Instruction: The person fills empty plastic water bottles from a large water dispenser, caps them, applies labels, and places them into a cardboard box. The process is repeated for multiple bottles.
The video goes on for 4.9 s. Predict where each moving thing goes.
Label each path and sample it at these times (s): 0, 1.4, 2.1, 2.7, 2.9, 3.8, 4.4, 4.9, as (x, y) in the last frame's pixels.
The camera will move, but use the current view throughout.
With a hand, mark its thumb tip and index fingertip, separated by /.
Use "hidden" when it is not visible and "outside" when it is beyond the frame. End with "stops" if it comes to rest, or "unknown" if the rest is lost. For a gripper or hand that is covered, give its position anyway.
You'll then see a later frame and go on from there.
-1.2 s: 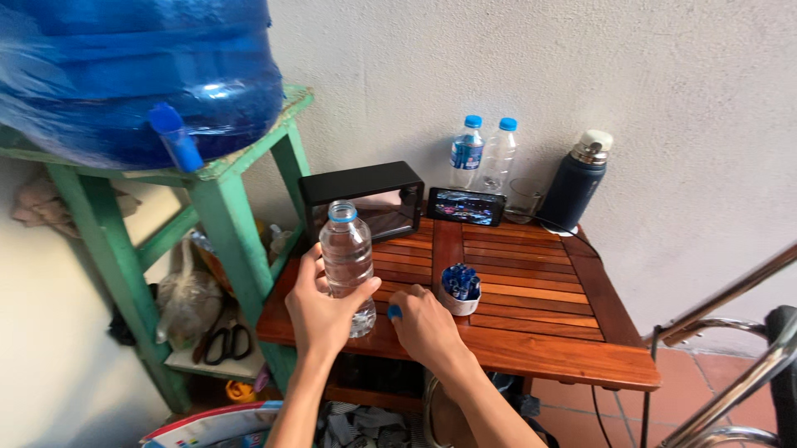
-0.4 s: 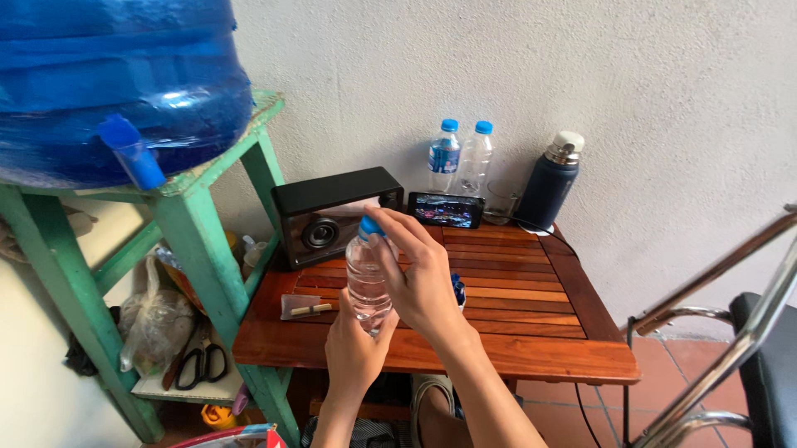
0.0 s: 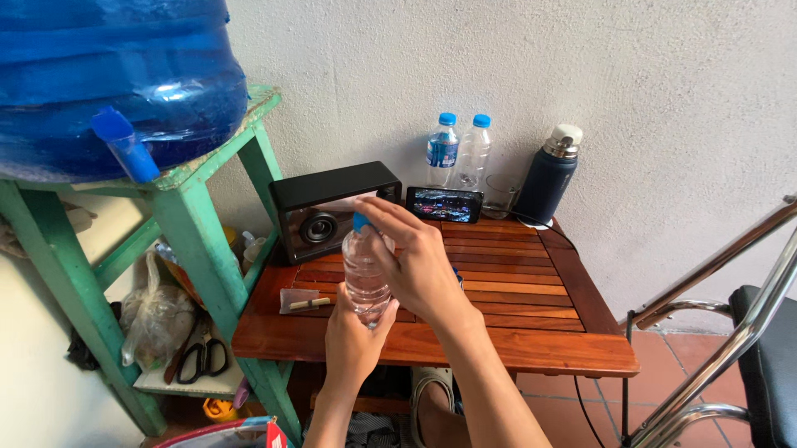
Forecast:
clear plastic water bottle: (367, 273) (369, 271) (368, 272) (372, 272) (371, 272) (382, 273) stops
blue bottle cap: (362, 221) (373, 221) (372, 222) (376, 226) (377, 227) (383, 219) stops
blue plastic bottle label: hidden hidden hidden hidden hidden (456, 278) (481, 269) (430, 309)
left hand: (396, 306)/(351, 281) (394, 308)/(363, 293) (393, 309)/(359, 288) (393, 311)/(361, 291) (393, 311)/(360, 293) (407, 307)/(363, 281) (416, 306)/(343, 272) (435, 326)/(409, 296)
right hand: (368, 232)/(351, 202) (363, 220)/(373, 212) (354, 224)/(382, 210) (356, 224)/(386, 221) (354, 226)/(382, 209) (462, 291)/(463, 275) (497, 264)/(496, 256) (417, 315)/(431, 307)

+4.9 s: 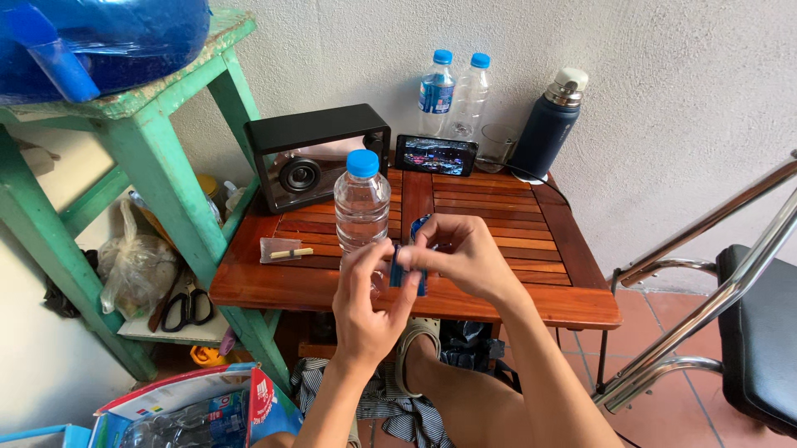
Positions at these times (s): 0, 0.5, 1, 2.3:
blue plastic bottle label: (410, 256) (402, 231) (383, 161) (362, 223)
left hand: (415, 273)/(387, 241) (372, 227)/(360, 211) (310, 137)/(300, 127) (356, 235)/(362, 227)
right hand: (397, 263)/(411, 255) (405, 247)/(416, 196) (433, 200)/(433, 171) (374, 233)/(384, 229)

